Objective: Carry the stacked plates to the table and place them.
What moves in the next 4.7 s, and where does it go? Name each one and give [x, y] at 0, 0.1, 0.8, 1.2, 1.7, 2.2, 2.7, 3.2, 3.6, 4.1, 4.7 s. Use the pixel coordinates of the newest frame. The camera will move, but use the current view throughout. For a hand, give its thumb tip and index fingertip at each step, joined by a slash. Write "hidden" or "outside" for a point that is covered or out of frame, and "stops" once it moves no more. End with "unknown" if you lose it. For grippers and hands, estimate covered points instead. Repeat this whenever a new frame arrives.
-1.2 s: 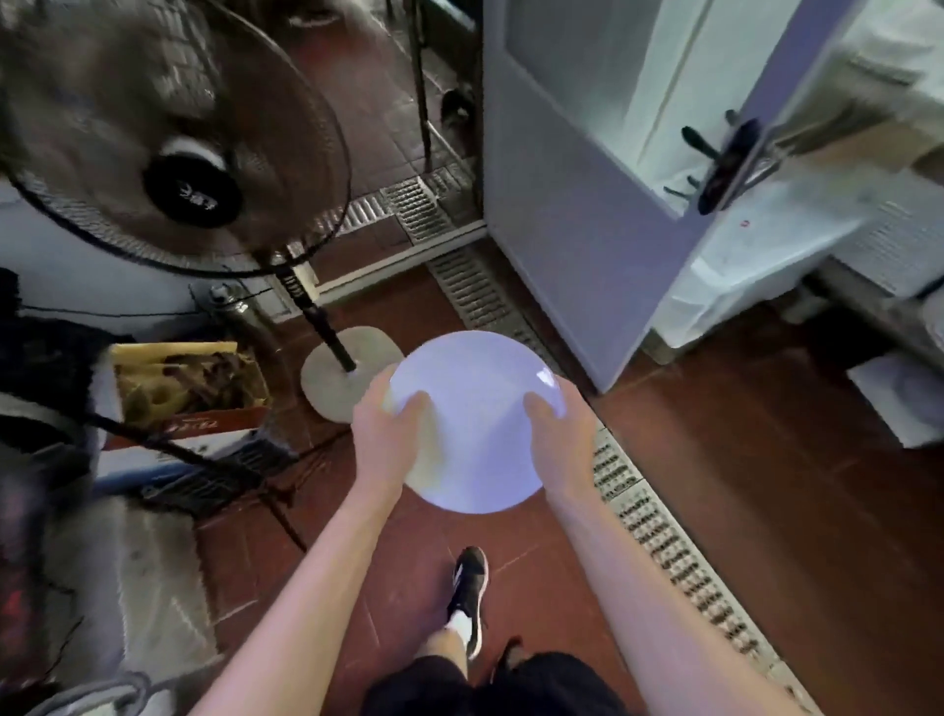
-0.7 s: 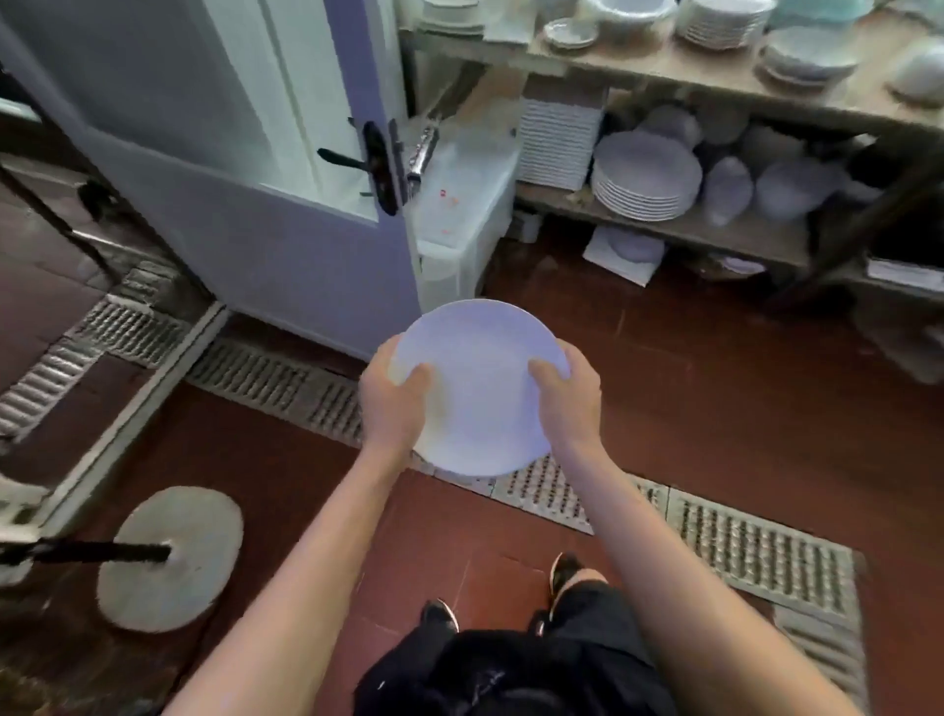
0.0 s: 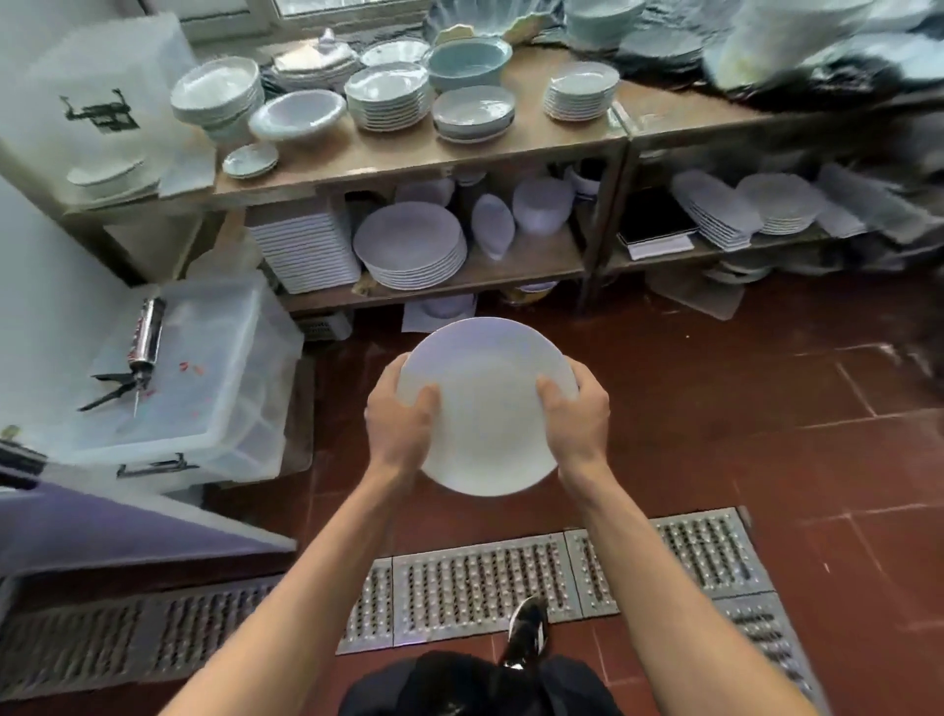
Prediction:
stack of round white plates: [487, 406] [519, 385] [590, 294] [566, 209] [593, 134] [617, 93] [608, 72] [582, 74] stops
left hand: [432, 389]/[421, 353] [466, 366]/[458, 331] [548, 270]/[545, 248] [529, 195]/[528, 176] [560, 121]/[562, 106] [589, 78]/[587, 68] [583, 62]/[583, 53] [556, 69]/[544, 68] [560, 68]/[548, 71] stops
right hand: [543, 381]/[546, 363] [575, 363]/[578, 348] [644, 278]/[646, 264] [610, 189]/[614, 177] [630, 121]/[632, 109] [650, 80]/[649, 76] [636, 59]/[634, 55] [608, 55]/[609, 54] [608, 66]/[610, 64] stops

